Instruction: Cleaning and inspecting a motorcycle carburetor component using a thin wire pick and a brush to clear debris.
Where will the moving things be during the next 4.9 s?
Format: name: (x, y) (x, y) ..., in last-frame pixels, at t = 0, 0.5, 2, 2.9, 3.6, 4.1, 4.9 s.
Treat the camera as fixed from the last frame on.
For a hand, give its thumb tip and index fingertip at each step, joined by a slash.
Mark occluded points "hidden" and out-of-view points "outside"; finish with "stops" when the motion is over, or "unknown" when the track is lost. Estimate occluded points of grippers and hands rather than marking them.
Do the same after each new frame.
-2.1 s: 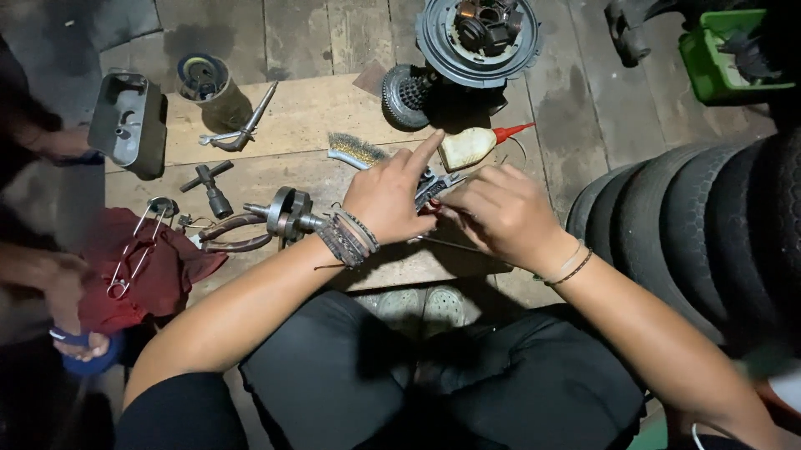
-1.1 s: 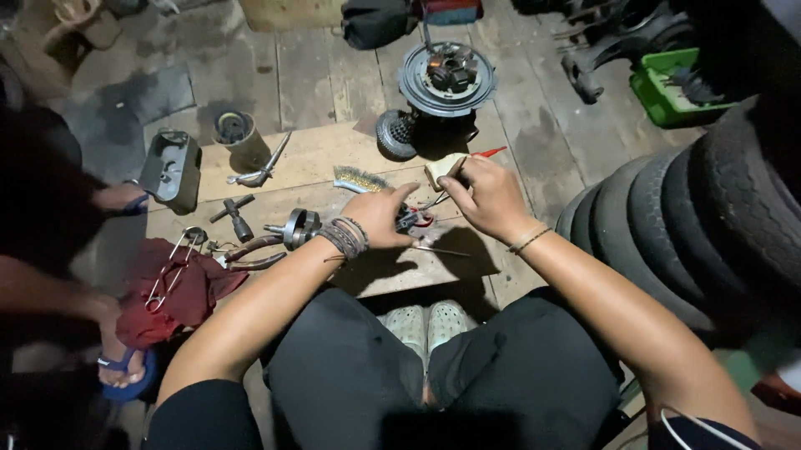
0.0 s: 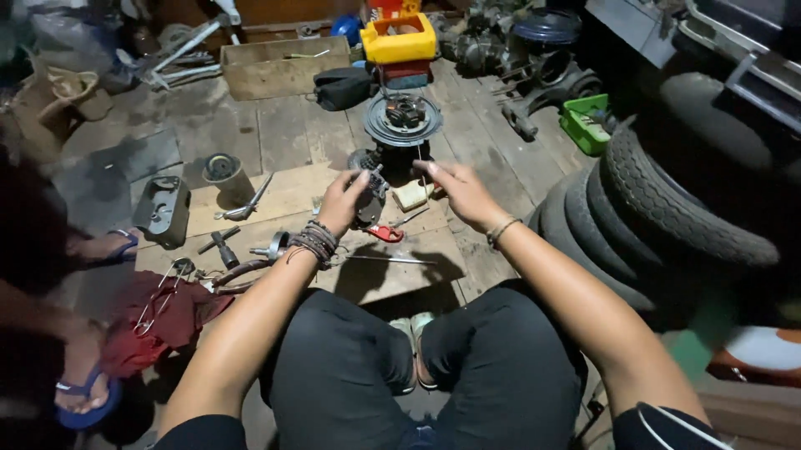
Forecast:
grey metal carburetor component with round plate: (369, 200) (362, 169) (376, 186) (381, 180) (378, 177) (372, 183) (363, 185)
thin wire pick: (422, 166) (409, 138) (410, 144) (391, 145) (394, 148) (408, 154) (432, 164)
left hand: (369, 172)/(366, 171) (333, 138)/(363, 146) (328, 165)/(350, 171) (355, 158)/(377, 160) (344, 153)/(365, 152) (345, 156)/(361, 157) (340, 154)/(369, 159)
right hand: (430, 162)/(416, 158) (415, 148)/(408, 140) (411, 165)/(404, 156) (383, 201)/(386, 154) (381, 201)/(389, 162) (385, 203)/(383, 166) (416, 166)/(403, 165)

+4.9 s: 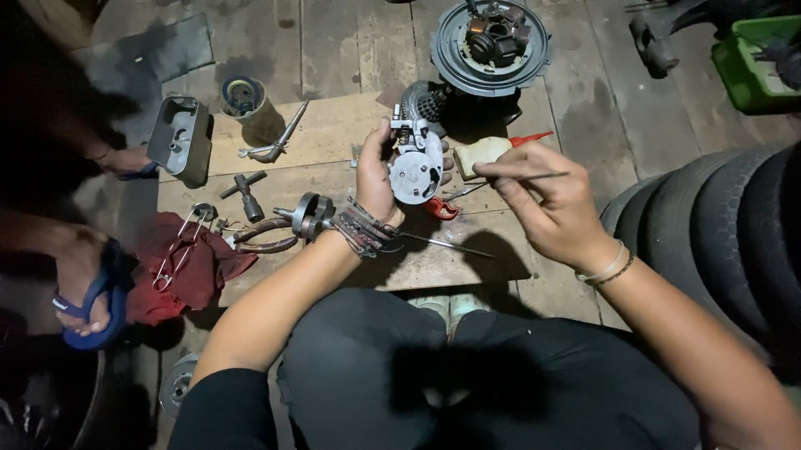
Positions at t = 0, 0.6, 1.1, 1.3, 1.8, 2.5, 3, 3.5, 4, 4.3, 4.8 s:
grey metal carburetor component with round plate: (416, 167) (438, 184) (433, 183) (429, 179) (431, 173) (430, 176) (427, 180) (430, 181) stops
thin wire pick: (528, 176) (473, 189) (475, 195) (506, 175) (473, 180) (487, 193) (464, 202) (479, 201) (473, 202) (481, 191) (469, 198)
left hand: (388, 120)/(429, 129) (423, 134)/(431, 146) (416, 131)/(420, 147) (403, 130)/(411, 144) (397, 133)/(408, 142) (401, 130)/(408, 152) (396, 134)/(402, 150) (406, 134)/(414, 142) (407, 135)/(414, 144) (412, 137)/(420, 147) (417, 139)/(427, 145)
right hand: (500, 174)/(479, 168) (475, 196)/(460, 187) (466, 196)/(453, 192) (496, 177)/(479, 169) (484, 183)/(468, 178) (473, 190)/(455, 184) (462, 198)/(448, 198) (469, 203)/(456, 196) (462, 201)/(446, 195) (476, 192)/(459, 185) (467, 199)/(451, 194)

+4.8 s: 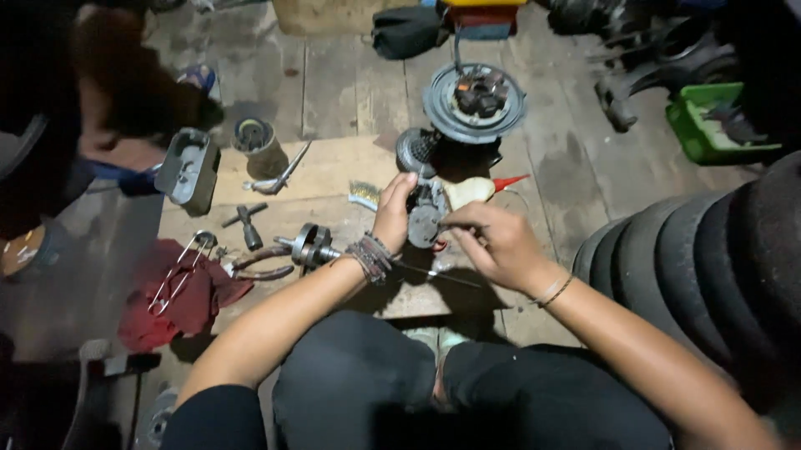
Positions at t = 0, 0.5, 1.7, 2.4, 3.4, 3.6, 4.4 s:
grey metal carburetor component with round plate: (425, 217) (422, 210) (418, 211) (404, 198) (403, 195) (407, 201) (455, 241)
thin wire pick: (458, 226) (453, 234) (449, 237) (466, 225) (465, 229) (475, 222) (522, 231)
left hand: (411, 177)/(420, 182) (405, 169)/(412, 179) (407, 172)/(412, 184) (378, 157)/(389, 154) (366, 164)/(375, 169) (372, 166)/(383, 161) (466, 205)/(453, 211)
right hand: (456, 228)/(442, 223) (453, 234)/(444, 235) (443, 240)/(444, 244) (467, 220)/(449, 227) (464, 235)/(460, 236) (472, 222)/(454, 223) (532, 229)/(522, 232)

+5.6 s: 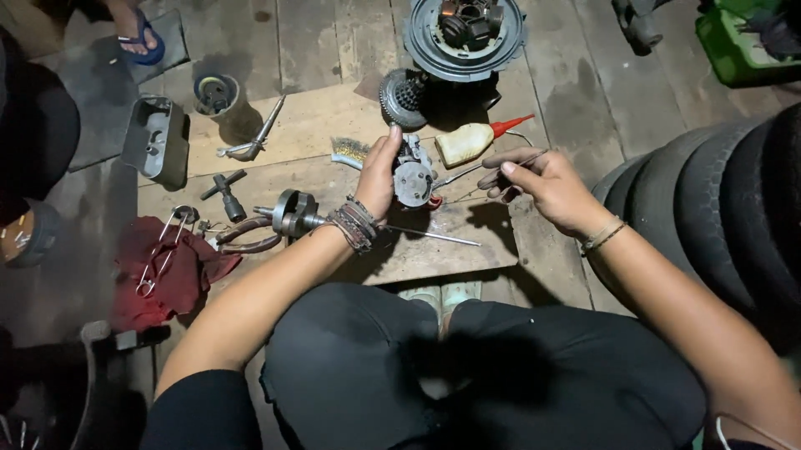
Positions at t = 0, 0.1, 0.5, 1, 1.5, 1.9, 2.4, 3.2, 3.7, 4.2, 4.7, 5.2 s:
grey metal carburetor component with round plate: (413, 176) (414, 178) (432, 198) (422, 191) (426, 188) (416, 177) (415, 171) (415, 172) (402, 165) (410, 175) (401, 178) (413, 173)
thin wire pick: (516, 165) (515, 174) (492, 206) (523, 173) (515, 190) (530, 153) (446, 196) (457, 189) (493, 182) (448, 207) (495, 187) (444, 194)
left hand: (396, 123)/(407, 147) (401, 123)/(415, 147) (434, 149)/(436, 173) (417, 139)/(420, 160) (420, 139)/(425, 157) (399, 121)/(415, 130) (384, 129)/(398, 126) (400, 124)/(410, 124) (363, 123)/(382, 125) (379, 124)/(410, 124) (379, 129)/(416, 127) (395, 124)/(408, 134)
right hand: (503, 163)/(487, 159) (504, 175)/(492, 174) (483, 211)/(478, 219) (511, 178)/(498, 172) (500, 187)/(497, 200) (507, 154)/(491, 145) (447, 203)/(431, 198) (458, 187)/(439, 179) (480, 178)/(462, 170) (447, 205)/(426, 199) (484, 185)/(467, 176) (451, 200)/(441, 188)

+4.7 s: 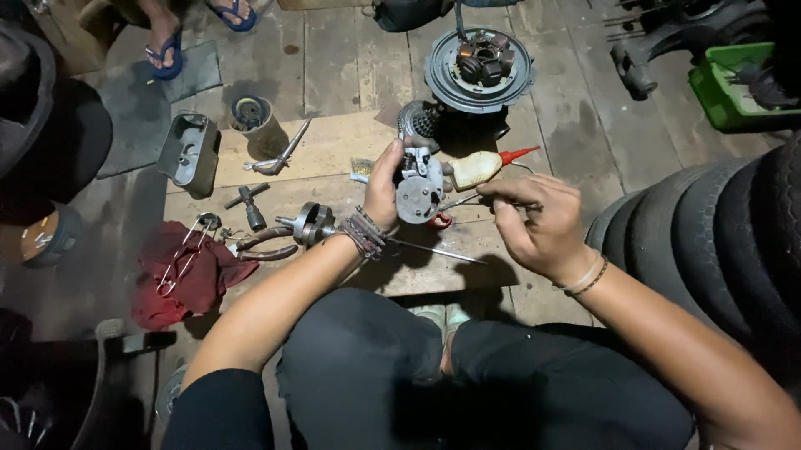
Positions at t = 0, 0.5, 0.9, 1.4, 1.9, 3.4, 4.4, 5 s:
thin wire pick: (507, 200) (459, 206) (475, 200) (496, 191) (455, 207) (452, 210) (521, 204) (477, 224)
left hand: (403, 145)/(436, 146) (415, 144)/(425, 153) (419, 147)/(426, 153) (400, 144)/(412, 154) (411, 149)/(419, 156) (408, 145)/(420, 153) (396, 141)/(437, 148) (406, 141)/(457, 152)
right hand: (497, 197)/(481, 189) (464, 212)/(455, 201) (445, 221)/(439, 213) (487, 193)/(468, 176) (458, 213)/(445, 198) (465, 210)/(450, 206) (502, 194)/(483, 187) (460, 216)/(442, 213)

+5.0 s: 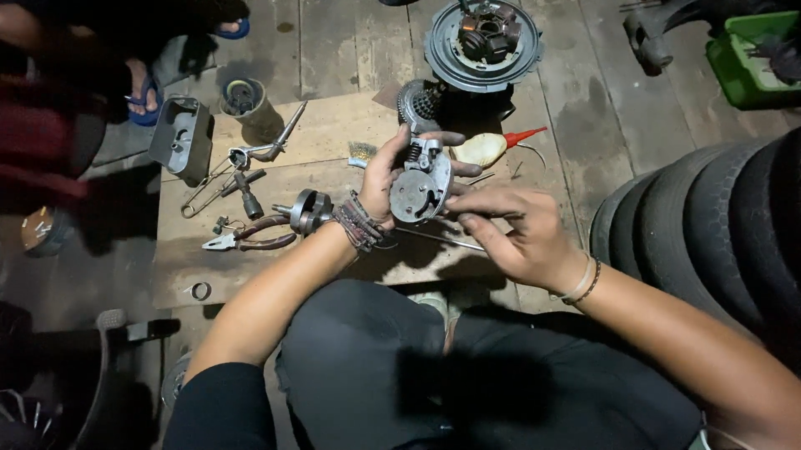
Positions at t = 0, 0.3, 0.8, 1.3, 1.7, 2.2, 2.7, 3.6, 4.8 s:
grey metal carburetor component with round plate: (419, 186) (426, 189) (428, 183) (416, 172) (435, 184) (455, 206) (442, 205) (436, 198) (429, 195)
thin wire pick: (482, 215) (468, 197) (505, 176) (536, 149) (536, 163) (535, 206) (527, 201) (520, 213) (517, 178)
left hand: (406, 124)/(461, 135) (418, 133)/(461, 148) (415, 128)/(458, 142) (384, 122)/(436, 123) (416, 134)/(416, 137) (450, 168)/(454, 170) (429, 167)/(436, 177) (428, 157)/(419, 163) (416, 153)/(417, 154)
right hand: (464, 206)/(445, 203) (458, 194)/(443, 189) (478, 178)/(462, 171) (516, 151)/(504, 144) (522, 160)/(510, 161) (547, 188)/(541, 184) (528, 204)/(528, 206) (517, 213)/(516, 215) (507, 183)/(525, 211)

